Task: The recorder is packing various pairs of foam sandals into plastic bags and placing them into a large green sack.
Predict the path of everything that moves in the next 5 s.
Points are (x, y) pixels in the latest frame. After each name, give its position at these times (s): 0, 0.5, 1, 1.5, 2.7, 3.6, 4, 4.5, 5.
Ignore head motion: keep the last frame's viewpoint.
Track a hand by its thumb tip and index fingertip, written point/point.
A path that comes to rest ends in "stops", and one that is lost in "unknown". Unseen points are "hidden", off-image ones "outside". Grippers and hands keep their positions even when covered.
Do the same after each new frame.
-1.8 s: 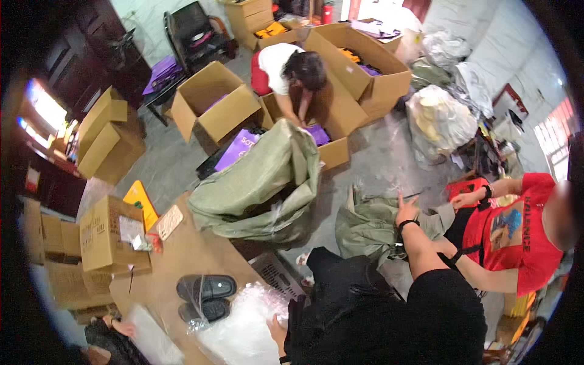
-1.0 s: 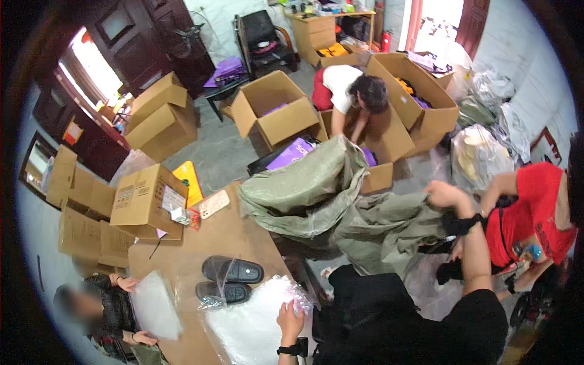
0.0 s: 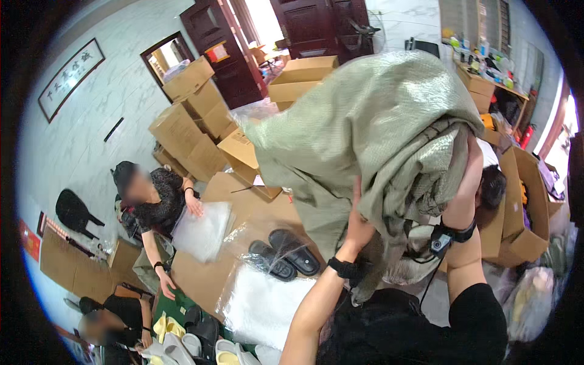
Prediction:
crumpled green woven sack: (379, 146) (402, 142) (391, 116) (390, 135) (436, 239) (390, 314) (381, 307) hidden hidden
left hand: (384, 214)/(370, 187) (395, 171)/(399, 166) (330, 245)/(327, 237) (343, 271)/(329, 250) (415, 264)/(420, 262) (326, 355)/(321, 349) (317, 346)/(310, 340) (324, 328)/(316, 318) (308, 319)/(298, 311)
right hand: (472, 133)/(458, 118) (407, 201)/(407, 179) (413, 140)/(415, 127) (404, 161)/(411, 154) (446, 277)/(438, 280) (406, 293)/(408, 290) (390, 298)/(389, 299) (301, 271)/(298, 268) (310, 261)/(323, 250)

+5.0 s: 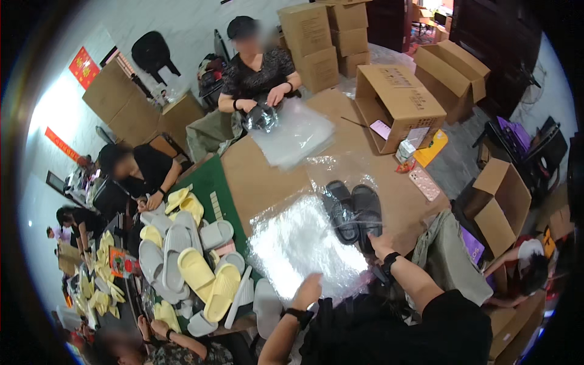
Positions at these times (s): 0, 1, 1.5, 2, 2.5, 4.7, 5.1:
black sandals in a clear bag: (354, 214) (355, 193) (402, 249) (446, 323) (425, 294) hidden hidden
pair of yellow foam sandals: (210, 283) (210, 283) (210, 283) hidden hidden (215, 274) (199, 272)
left hand: (326, 286)/(324, 272) (348, 214)/(348, 207) (433, 280)/(436, 280) (417, 288)/(422, 282) (395, 303)/(395, 299) (246, 277)/(244, 277) (227, 276)/(226, 270)
right hand: (369, 236)/(385, 234) (377, 193)/(371, 190) (443, 260)/(455, 233) (471, 340)/(473, 331) (446, 315)/(448, 306) (267, 289)/(247, 279) (259, 271)/(250, 270)

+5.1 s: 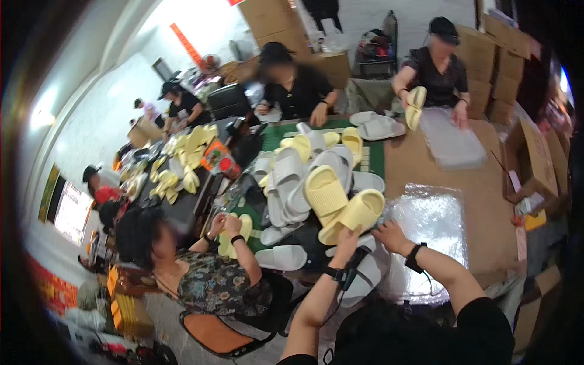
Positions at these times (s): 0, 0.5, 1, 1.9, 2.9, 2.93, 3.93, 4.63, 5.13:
pair of yellow foam sandals: (342, 206) (357, 191) (452, 201) (434, 239) (443, 285) (444, 282) (450, 248) (442, 247) (463, 236)
clear plastic bag: hidden (436, 245) (436, 245) (436, 245) (436, 229) (437, 228) (451, 215) (443, 224) (458, 244)
left hand: (359, 226)/(358, 220) (365, 204)/(367, 197) (451, 240)/(455, 243) (411, 291)/(418, 277) (421, 259)/(424, 252) (423, 257)/(426, 251) (443, 272)/(451, 267) (439, 263)/(439, 246) (436, 294)/(451, 280)
right hand: (381, 238)/(373, 233) (379, 248)/(382, 228) (456, 235)/(459, 220) (443, 253)/(446, 243) (448, 293)/(443, 289) (447, 291)/(443, 288) (446, 265)/(452, 259) (447, 261)/(450, 257) (462, 246)/(465, 241)

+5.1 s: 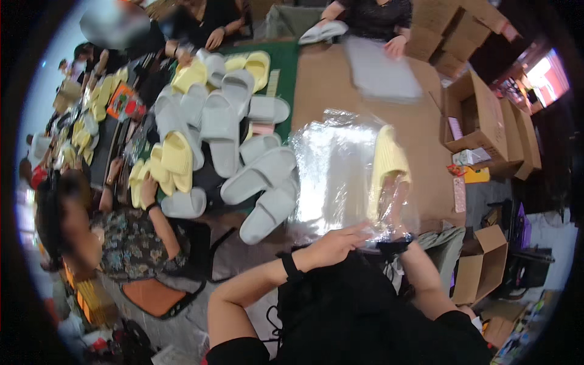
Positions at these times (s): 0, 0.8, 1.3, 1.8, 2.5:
pair of yellow foam sandals: (387, 173) (425, 179) (423, 175) (418, 180) (418, 190)
clear plastic bag: (379, 182) (425, 181) (423, 178) (418, 181) (418, 193)
left hand: (351, 241)/(368, 227) (319, 349)/(331, 346) (321, 346)/(322, 346) (303, 350)/(307, 358) (260, 223)/(258, 223)
right hand: (385, 185)/(390, 180) (429, 184)/(438, 174) (433, 186)/(436, 177) (429, 190)/(428, 178) (414, 237)/(414, 232)

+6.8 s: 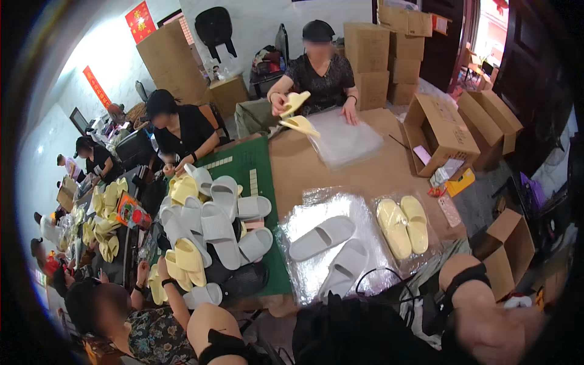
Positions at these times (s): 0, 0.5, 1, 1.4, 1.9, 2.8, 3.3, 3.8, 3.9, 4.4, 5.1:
pair of gray foam sandals: (332, 255) (332, 255) (332, 255) (334, 254) (342, 253) (363, 239) (380, 298) (360, 302) (358, 301) (370, 286) (375, 296)
clear plastic bag: (333, 246) (333, 246) (333, 246) (333, 246) (333, 246) (333, 246) (333, 246) (339, 237) (337, 238) (341, 236) (348, 235)
left hand: outside (280, 317)/(289, 308) (299, 283)/(296, 275) (312, 269)/(312, 256) (332, 289)/(335, 284) (337, 288)/(332, 276) (335, 284)/(332, 272) (324, 284)/(329, 275) (323, 283)/(328, 274) (334, 263)/(325, 264) (346, 272)/(340, 273)

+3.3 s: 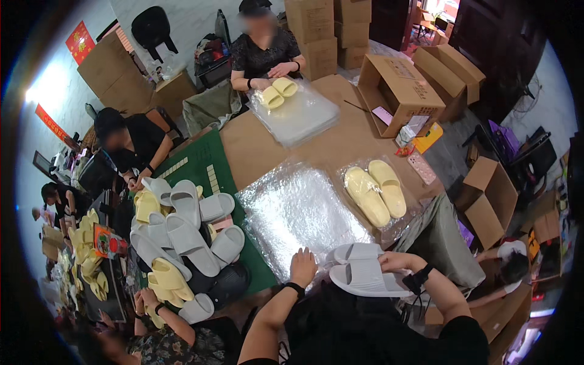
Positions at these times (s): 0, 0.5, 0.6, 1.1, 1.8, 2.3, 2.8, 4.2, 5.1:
pair of gray foam sandals: (365, 271) (346, 279) (344, 279) (351, 261) (359, 273) (355, 273) (360, 266) (343, 273) (362, 241)
clear plastic bag: (299, 217) (304, 221) (302, 223) (302, 223) (310, 220) (320, 217) (317, 220) (305, 222) (328, 223)
left hand: (317, 264)/(311, 253) (306, 267)/(309, 256) (305, 266)/(307, 255) (309, 245)/(300, 248) (324, 251)/(318, 252) (325, 263)/(324, 250) (328, 259)/(325, 251) (296, 246)/(294, 241) (322, 247)/(324, 234)
right hand: (378, 272)/(373, 272) (353, 280)/(347, 280) (353, 279)/(346, 279) (362, 261)/(356, 257) (375, 271)/(370, 272) (361, 270)/(356, 270) (365, 260)/(361, 260) (352, 268)/(349, 268) (349, 245)/(354, 243)

